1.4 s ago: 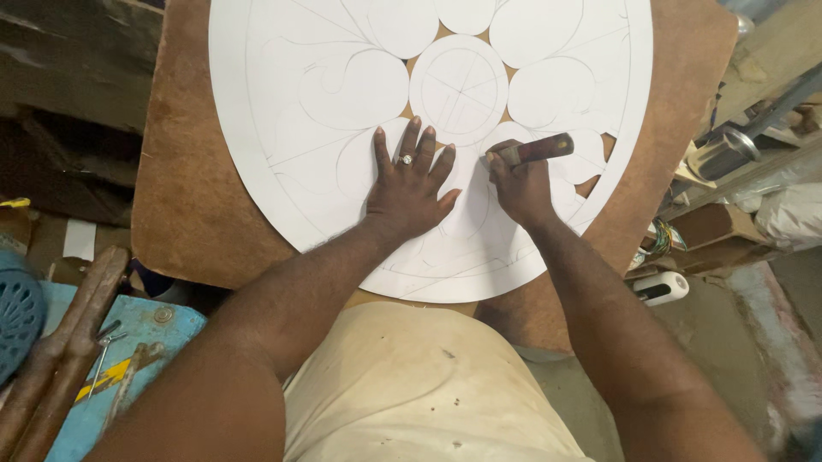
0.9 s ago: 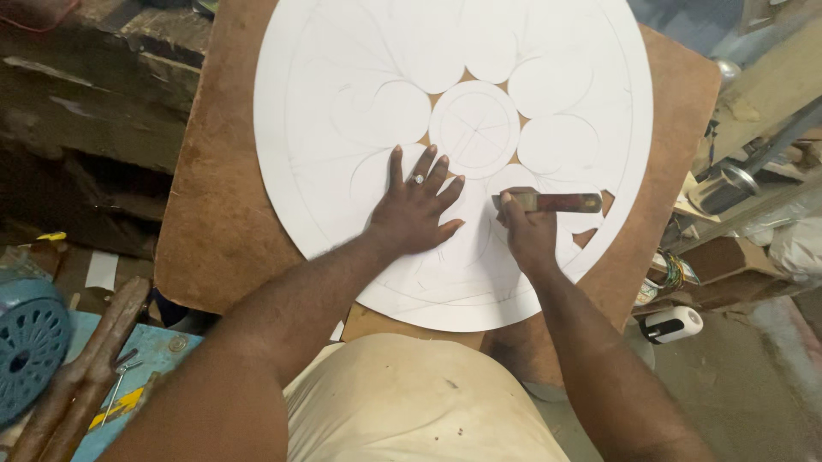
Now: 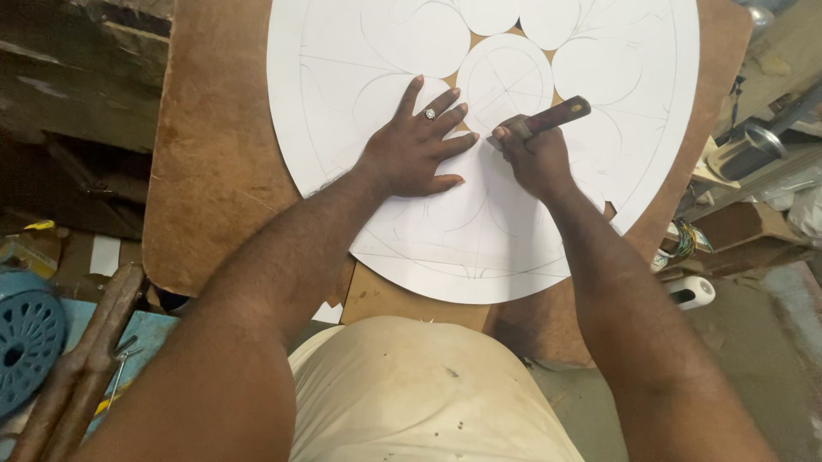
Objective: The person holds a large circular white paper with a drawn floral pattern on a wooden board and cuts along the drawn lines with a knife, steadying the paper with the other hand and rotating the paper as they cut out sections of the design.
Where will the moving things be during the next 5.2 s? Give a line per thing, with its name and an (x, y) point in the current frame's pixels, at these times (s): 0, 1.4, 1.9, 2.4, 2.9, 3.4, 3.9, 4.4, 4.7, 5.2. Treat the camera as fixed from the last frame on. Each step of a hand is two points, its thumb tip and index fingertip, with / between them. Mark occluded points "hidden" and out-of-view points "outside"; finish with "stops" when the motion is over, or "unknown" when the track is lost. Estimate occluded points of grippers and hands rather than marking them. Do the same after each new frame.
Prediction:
large round white paper with floral pattern: (503, 90) (504, 91) (504, 91) (504, 91) (504, 91) (504, 91) (504, 92) (518, 123) (514, 147) (508, 144)
knife with dark red handle: (541, 122) (531, 116) (536, 121) (543, 128) (546, 133) (546, 138) (549, 142) (563, 160) (544, 138) (540, 122)
left hand: (459, 181)/(471, 135) (461, 182)/(473, 135) (461, 182)/(472, 136) (461, 184)/(473, 136) (463, 185)/(473, 135) (464, 184)/(475, 134) (478, 183)/(478, 127) (429, 138)/(480, 111) (459, 128)/(480, 100) (462, 127)/(479, 95)
right hand: (497, 128)/(498, 140) (497, 134)/(500, 141) (501, 137)/(501, 144) (504, 141)/(504, 149) (505, 144)/(504, 158) (504, 147)/(502, 159) (507, 152)/(504, 167) (510, 163)/(507, 169) (497, 134)/(490, 142) (495, 120)/(485, 130)

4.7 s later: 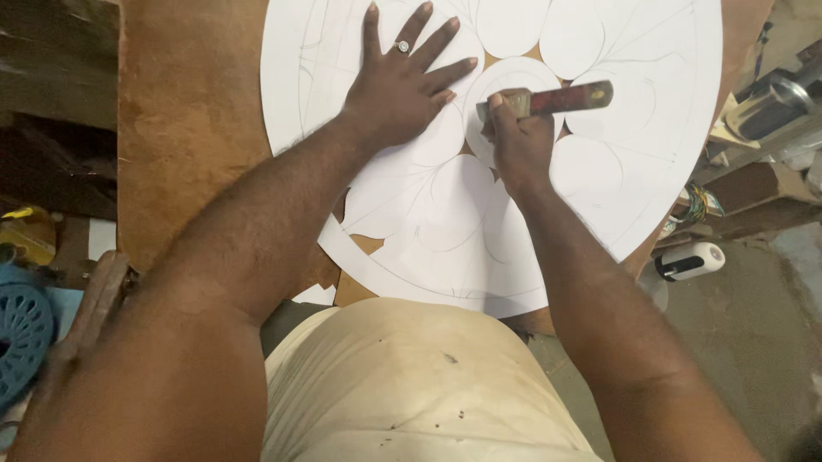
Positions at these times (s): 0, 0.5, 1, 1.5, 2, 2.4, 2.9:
knife with dark red handle: (547, 101) (542, 83) (544, 74) (540, 75) (534, 79) (531, 84) (525, 86)
right hand: (495, 99)/(487, 108) (492, 82)/(482, 94) (491, 78)/(482, 95) (485, 81)/(478, 93) (483, 88)/(476, 100) (480, 96)/(475, 106) (476, 104)/(474, 114)

